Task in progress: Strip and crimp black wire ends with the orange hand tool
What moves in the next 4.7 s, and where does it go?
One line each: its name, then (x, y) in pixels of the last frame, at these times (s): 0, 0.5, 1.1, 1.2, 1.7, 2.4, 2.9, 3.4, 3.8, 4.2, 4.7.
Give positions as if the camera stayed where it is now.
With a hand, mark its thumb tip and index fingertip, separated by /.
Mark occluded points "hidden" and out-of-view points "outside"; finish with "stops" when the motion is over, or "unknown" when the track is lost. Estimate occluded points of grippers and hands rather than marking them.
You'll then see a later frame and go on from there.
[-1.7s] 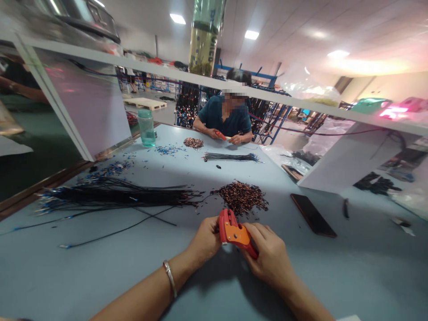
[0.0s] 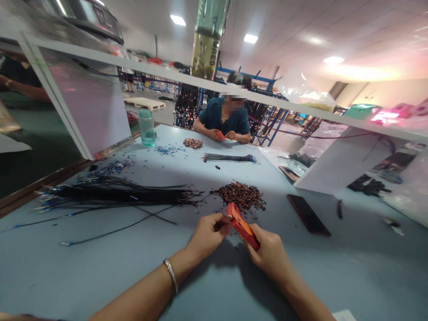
orange and red wire stripper: (242, 226) (257, 222) (249, 229) (249, 229) (249, 230) (251, 231) (250, 231) (248, 229) (263, 221) (256, 220) (235, 235)
thin black wire: (225, 222) (221, 208) (225, 211) (225, 211) (224, 213) (225, 213) (224, 212) (222, 213) (219, 207) (223, 211) hidden
left hand: (232, 225)/(235, 228) (222, 210)/(223, 214) (223, 213)/(228, 214) (225, 212)/(230, 216) (225, 214)/(229, 220) (225, 215)/(230, 219) (224, 214)/(229, 220) (223, 214)/(227, 221) (219, 209)/(220, 216) (223, 213)/(224, 220) (235, 230)/(232, 230)
right hand: (248, 236)/(247, 240) (254, 237)/(245, 235) (250, 248)/(239, 245) (250, 249)/(240, 245) (251, 252)/(240, 249) (251, 252)/(244, 255) (249, 250)/(248, 258) (245, 245)/(251, 259) (260, 233)/(252, 236) (247, 238)/(245, 235) (240, 241)/(238, 226)

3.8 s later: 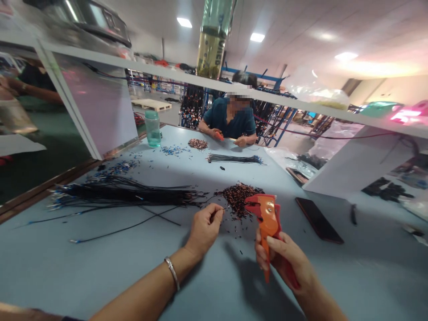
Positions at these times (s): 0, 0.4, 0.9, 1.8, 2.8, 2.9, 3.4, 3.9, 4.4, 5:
orange and red wire stripper: (269, 225) (261, 224) (239, 238) (243, 237) (263, 228) (263, 227) (255, 230) (254, 233) stops
thin black wire: (223, 209) (227, 213) hidden hidden (231, 216) (229, 213) (227, 210) (229, 213) stops
left hand: (222, 211)/(224, 218) (227, 215)/(228, 222) (240, 233)/(236, 233) (240, 240)/(246, 238) (230, 218)/(233, 221) (228, 215)/(230, 219) (226, 214)/(229, 216) (227, 214)/(232, 219) stops
right hand: (266, 238)/(257, 240) (252, 242)/(250, 239) (245, 245)/(243, 229) (250, 243)/(246, 235) (255, 246)/(249, 242) (257, 249)/(248, 242) (256, 249)/(244, 243) (254, 254)/(242, 249) (255, 257)/(243, 251) (255, 258)/(243, 252)

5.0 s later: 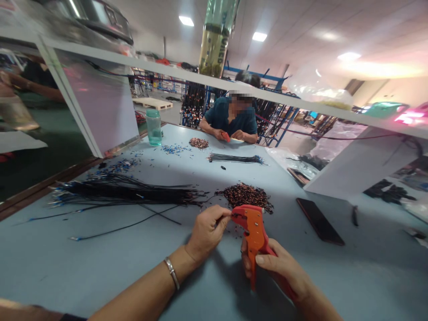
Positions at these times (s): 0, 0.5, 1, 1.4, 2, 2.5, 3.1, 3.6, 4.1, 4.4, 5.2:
orange and red wire stripper: (256, 235) (255, 235) (255, 233) (256, 231) (271, 221) (251, 236) (262, 228) (260, 231) (258, 233) stops
right hand: (256, 259)/(244, 252) (251, 256)/(252, 263) (249, 252)/(258, 267) (252, 247)/(255, 261) (269, 235)/(260, 233) (250, 248)/(247, 232) (261, 247)/(249, 241) (262, 255)/(248, 248) (262, 259)/(247, 251) (257, 258)/(245, 251) (252, 253)/(256, 265)

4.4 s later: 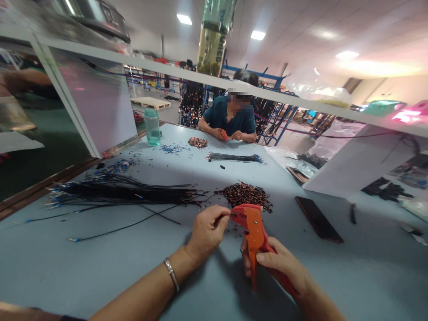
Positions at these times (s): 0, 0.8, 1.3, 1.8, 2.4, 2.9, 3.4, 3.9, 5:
orange and red wire stripper: (255, 234) (256, 234) (256, 231) (285, 218) (239, 244) (240, 238) (243, 235) (244, 235) (266, 224)
thin black wire: (229, 214) (228, 214) (228, 213) (227, 209) hidden hidden hidden (225, 230) (233, 215)
left hand: (228, 215)/(232, 219) (228, 216)/(232, 220) (228, 215)/(231, 219) (224, 211)/(226, 215) (237, 225)/(235, 227) (243, 231)/(240, 232) (247, 235)/(245, 235) (246, 238)/(248, 235) (230, 218)/(235, 220)
right hand: (257, 257)/(245, 250) (252, 252)/(256, 264) (253, 247)/(259, 262) (279, 229)/(272, 230) (247, 249)/(244, 231) (247, 244)/(245, 228) (249, 244)/(246, 229) (251, 244)/(248, 238) (268, 238)/(252, 233)

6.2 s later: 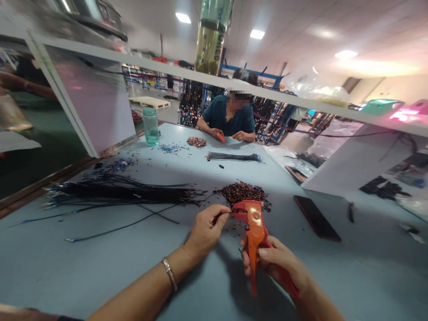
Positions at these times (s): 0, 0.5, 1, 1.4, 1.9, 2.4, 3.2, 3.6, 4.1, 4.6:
orange and red wire stripper: (255, 230) (254, 232) (255, 233) (254, 233) (255, 233) (255, 234) (250, 231) (251, 231) (255, 230) (267, 222)
right hand: (259, 251)/(244, 245) (256, 253)/(244, 249) (255, 257)/(241, 250) (255, 257)/(242, 250) (254, 254)/(244, 251) (253, 254)/(249, 256) (244, 249)/(249, 259) (242, 244)/(248, 255) (250, 243)/(255, 259) (259, 237)/(252, 232)

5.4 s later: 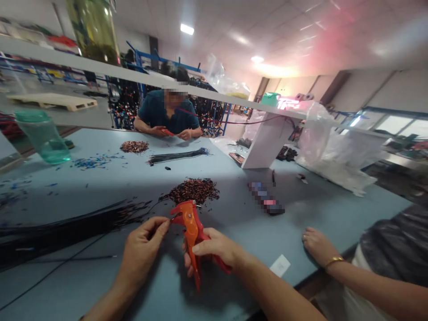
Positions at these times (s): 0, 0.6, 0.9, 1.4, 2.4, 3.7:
orange and red wire stripper: (194, 233) (194, 230) (194, 230) (188, 228) (184, 257) (184, 257)
thin black wire: (169, 220) (172, 220) (173, 221) (156, 214) (185, 236) (174, 221)
left hand: (171, 223)/(171, 227) (172, 225)/(173, 224) (173, 225)/(173, 226) (158, 213)/(157, 215) (183, 242)/(187, 243) (173, 226)/(172, 229)
right hand: (194, 252)/(186, 250) (194, 250)/(186, 247) (193, 249)/(186, 247) (193, 250)/(195, 233) (194, 239)/(185, 233) (210, 211)/(206, 216)

